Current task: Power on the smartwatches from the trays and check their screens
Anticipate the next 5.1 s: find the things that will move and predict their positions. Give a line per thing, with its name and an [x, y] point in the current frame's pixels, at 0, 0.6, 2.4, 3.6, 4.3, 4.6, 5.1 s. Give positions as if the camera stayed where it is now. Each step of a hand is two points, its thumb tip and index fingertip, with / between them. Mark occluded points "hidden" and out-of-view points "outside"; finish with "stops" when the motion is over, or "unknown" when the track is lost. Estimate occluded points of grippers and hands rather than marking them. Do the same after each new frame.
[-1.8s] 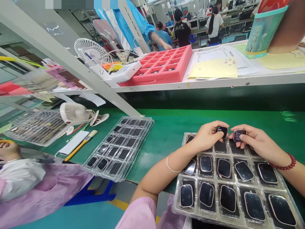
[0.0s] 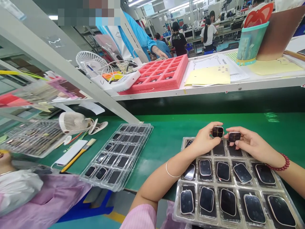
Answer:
smartwatch with black screen: [218, 132] [218, 131] [225, 137] [220, 136] [218, 148] stops
smartwatch with black screen: [234, 136] [235, 133] [233, 138] [234, 139] [235, 151] stops
smartwatch with black screen: [189, 172] [189, 172] [189, 172] [189, 172] [189, 172] [189, 172] [217, 132]
smartwatch with black screen: [251, 152] [251, 152] [251, 152] [251, 152] [251, 152] [253, 153] [228, 142]
left hand: [221, 139]/[223, 125] [219, 140]/[225, 128] [228, 144]/[224, 126] [223, 141]/[225, 132] [193, 163]/[191, 161] [188, 179]/[186, 175] [217, 133]/[220, 127]
right hand: [232, 141]/[226, 131] [234, 139]/[227, 128] [234, 138]/[227, 132] [232, 140]/[226, 134] [253, 145]/[256, 143] [251, 151]/[255, 145] [230, 135]/[225, 128]

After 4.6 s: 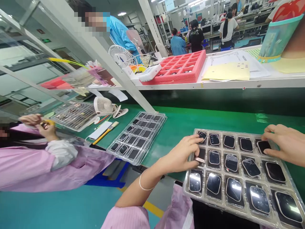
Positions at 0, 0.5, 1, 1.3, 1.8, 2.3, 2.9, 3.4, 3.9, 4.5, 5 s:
smartwatch with black screen: [199, 158] [228, 127] [229, 124] [230, 128] [227, 130] [227, 131] [227, 134] [227, 134] [225, 130] [225, 131] [227, 133]
smartwatch with black screen: [264, 146] [241, 132] [244, 128] [243, 128] [241, 127] stops
left hand: [198, 163]/[197, 159] [229, 127]/[232, 122] [226, 122]/[232, 115] [230, 127]/[232, 118] [227, 135]/[232, 126] [230, 134]/[232, 129] [228, 135]/[232, 131] [228, 135]/[233, 131] [227, 136]/[231, 128] [228, 135]/[231, 127] [229, 133]/[233, 126]
right hand: [262, 149]/[267, 144] [242, 130]/[237, 124] [249, 130]/[238, 126] [247, 132]/[239, 126] [239, 135]/[234, 128] [240, 134]/[236, 130] [238, 135]/[234, 133] [238, 136]/[234, 134] [239, 136]/[235, 130] [239, 138]/[234, 131] [239, 134]/[235, 130]

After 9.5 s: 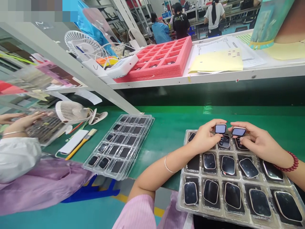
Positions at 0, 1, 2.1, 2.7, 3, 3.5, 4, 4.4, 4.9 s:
smartwatch with black screen: [220, 128] [222, 128] [226, 133] [221, 132] [194, 151] [193, 156] [192, 161] stops
smartwatch with black screen: [238, 132] [238, 130] [237, 136] [240, 137] [267, 147] [265, 157] [265, 157] hidden hidden
smartwatch with black screen: [209, 161] [209, 161] [209, 161] [209, 161] [209, 161] [212, 170] [217, 126] [219, 129] [219, 128]
smartwatch with black screen: [228, 165] [228, 165] [228, 165] [228, 165] [228, 165] [230, 171] [236, 126] [236, 131] [237, 130]
left hand: [222, 137]/[226, 124] [226, 131]/[226, 119] [230, 138]/[227, 125] [224, 136]/[227, 125] [199, 151]/[200, 151] [215, 177]/[211, 168] [220, 128]/[222, 115] [221, 129]/[222, 122] [221, 131]/[226, 124]
right hand: [237, 139]/[230, 126] [240, 132]/[231, 121] [236, 141]/[229, 128] [237, 138]/[231, 128] [265, 139]/[262, 138] [230, 175]/[232, 171] [240, 126]/[231, 116] [239, 133]/[229, 126] [236, 133]/[229, 126]

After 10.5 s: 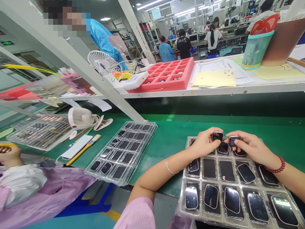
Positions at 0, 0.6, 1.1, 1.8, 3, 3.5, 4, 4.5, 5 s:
right hand: [232, 139]/[225, 137] [232, 139]/[227, 137] [232, 140]/[226, 133] [231, 143]/[225, 133] [231, 142]/[226, 135] [232, 139]/[227, 133] stops

